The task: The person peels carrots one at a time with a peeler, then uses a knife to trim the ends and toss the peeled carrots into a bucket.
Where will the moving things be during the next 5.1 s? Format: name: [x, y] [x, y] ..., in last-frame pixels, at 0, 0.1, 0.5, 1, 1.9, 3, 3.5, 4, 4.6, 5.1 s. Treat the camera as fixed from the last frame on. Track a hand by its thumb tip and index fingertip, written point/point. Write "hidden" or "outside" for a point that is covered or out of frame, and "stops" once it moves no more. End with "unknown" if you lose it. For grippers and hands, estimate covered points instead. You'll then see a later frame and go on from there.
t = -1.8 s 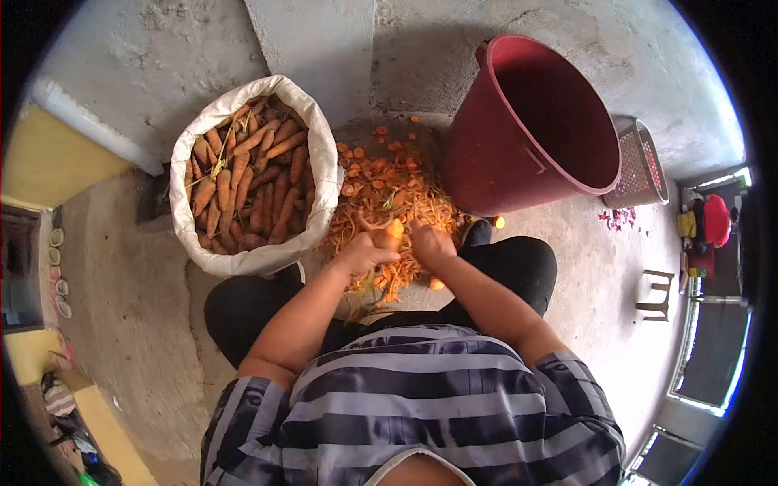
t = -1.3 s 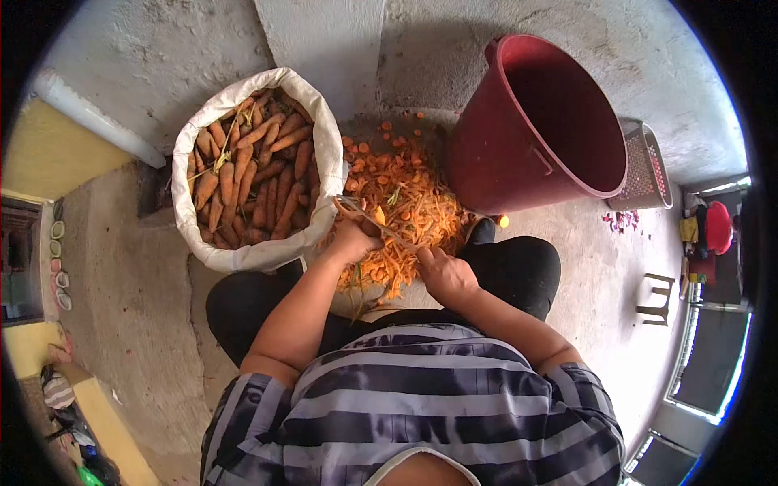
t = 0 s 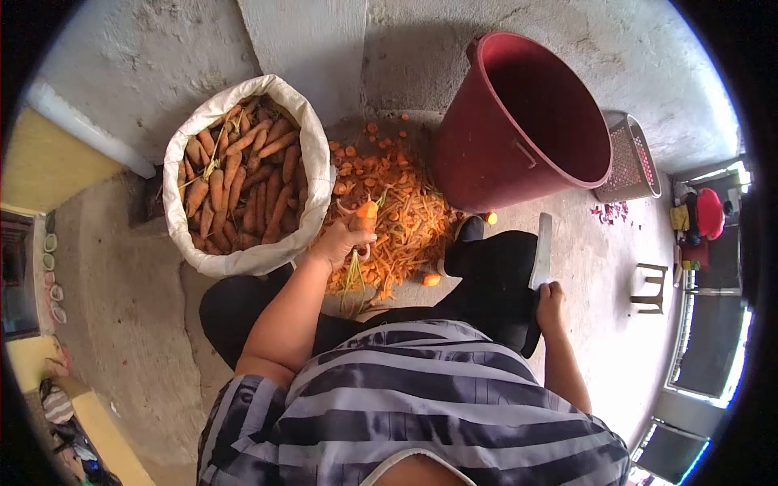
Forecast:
carrot with green stalks: [363, 219] [364, 219] [374, 214] [369, 215] [360, 231] [366, 228] [371, 232] stops
peach plastic Y-peeler: [354, 225] [353, 223] [367, 227] [405, 198] [379, 202] [431, 179] [430, 185] [397, 201] [384, 213] [426, 184]
left hand: [374, 234]/[373, 224] [375, 237]/[375, 222] [380, 240]/[388, 222] [383, 233]/[378, 210] [349, 203]/[370, 210] [359, 209]/[374, 219] stops
right hand: [544, 285]/[547, 288] [544, 285]/[549, 290] [421, 232]/[413, 253] [409, 205]/[403, 208] [396, 175]/[393, 180] [441, 159]/[443, 163] [440, 169]/[442, 171] [415, 177]/[414, 180] [399, 187]/[396, 192] [445, 165]/[444, 170]

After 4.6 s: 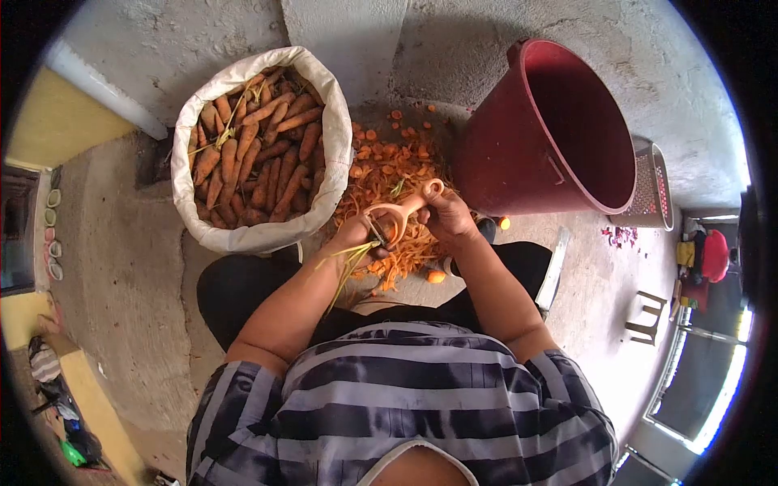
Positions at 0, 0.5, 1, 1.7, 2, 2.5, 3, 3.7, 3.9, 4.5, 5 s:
peach plastic Y-peeler: [405, 209] [451, 184] [453, 187] [413, 209] [402, 218] [403, 212] [428, 200] [437, 191] [436, 192] [424, 199] [412, 208]
right hand: [424, 184]/[420, 189] [474, 168]/[472, 173] [477, 176]/[476, 179] [439, 182]/[435, 186] [423, 194]/[417, 199] [425, 186]/[421, 187] [453, 178]/[451, 181] [456, 177]/[456, 179] [461, 174]/[458, 177] [449, 176]/[445, 179] [433, 181]/[429, 184]

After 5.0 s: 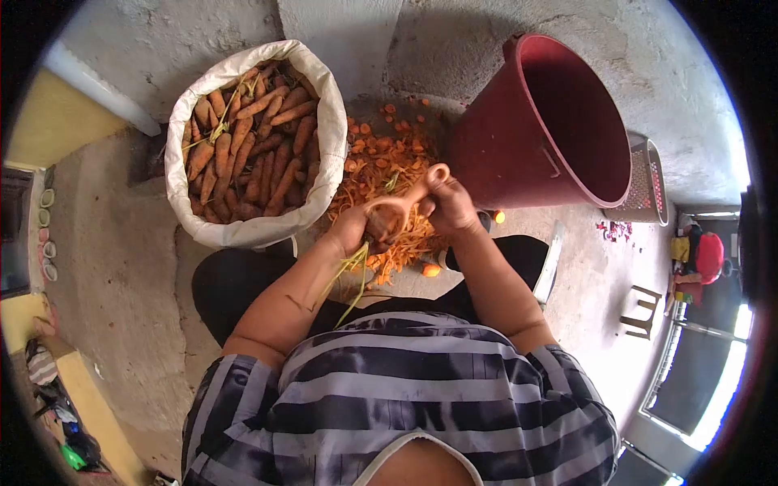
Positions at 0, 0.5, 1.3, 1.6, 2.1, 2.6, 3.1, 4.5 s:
peach plastic Y-peeler: [408, 199] [406, 204] [431, 183] [403, 206] [412, 200] [399, 204] [444, 189] [420, 190]
right hand: [430, 173]/[425, 176] [427, 177]/[422, 179] [453, 167]/[452, 169] [423, 178]/[420, 184] [427, 174]/[425, 179] [416, 176]/[413, 183] [463, 173]/[463, 178] [438, 167]/[436, 171]

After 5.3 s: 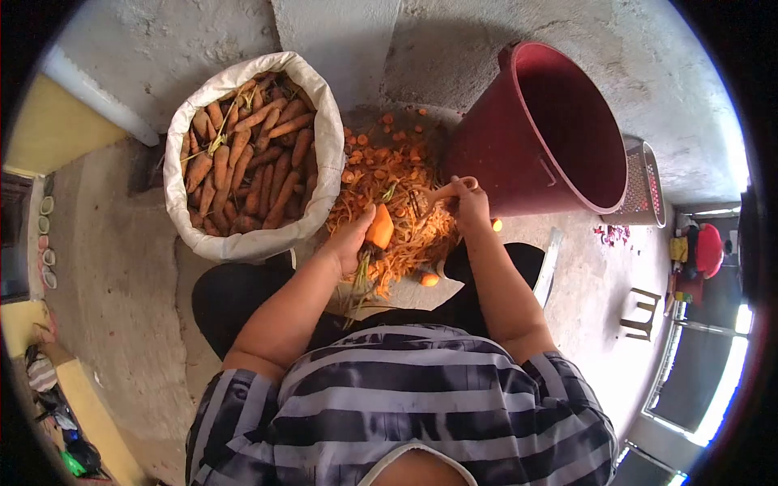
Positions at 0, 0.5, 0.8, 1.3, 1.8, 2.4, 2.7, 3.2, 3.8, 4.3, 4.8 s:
carrot with green stalks: [379, 227] [387, 233] [375, 225] [367, 209] [372, 230] [369, 234] [385, 216] [384, 232] [381, 238] [380, 235] [377, 230]
large knife with black handle: [545, 279] [545, 279] [541, 283] [536, 283] [395, 204] [374, 215] [412, 198] [397, 207] [386, 215] [386, 214] [402, 220]
peach plastic Y-peeler: [439, 194] [409, 228] [390, 229] [360, 230] [360, 230] [360, 230] [360, 230] [370, 201] hidden hidden [356, 212]
left hand: [377, 206]/[391, 222] [384, 234]/[406, 229] [376, 233]/[393, 227] [368, 201]/[376, 203] [369, 206]/[381, 218] [370, 209]/[385, 221] [377, 215]/[375, 208] [390, 246]/[383, 224] [382, 258]/[383, 241] [386, 253]/[378, 244] [376, 245]/[370, 232]
right hand: [456, 180]/[455, 186] [409, 275]/[405, 261] [522, 299]/[545, 294] [534, 309]/[540, 299] [396, 231]/[411, 222] [374, 247]/[398, 233] [412, 210]/[412, 222] [394, 243]/[398, 219] [384, 245]/[395, 232] [378, 248]/[394, 228] [420, 204]/[390, 234]

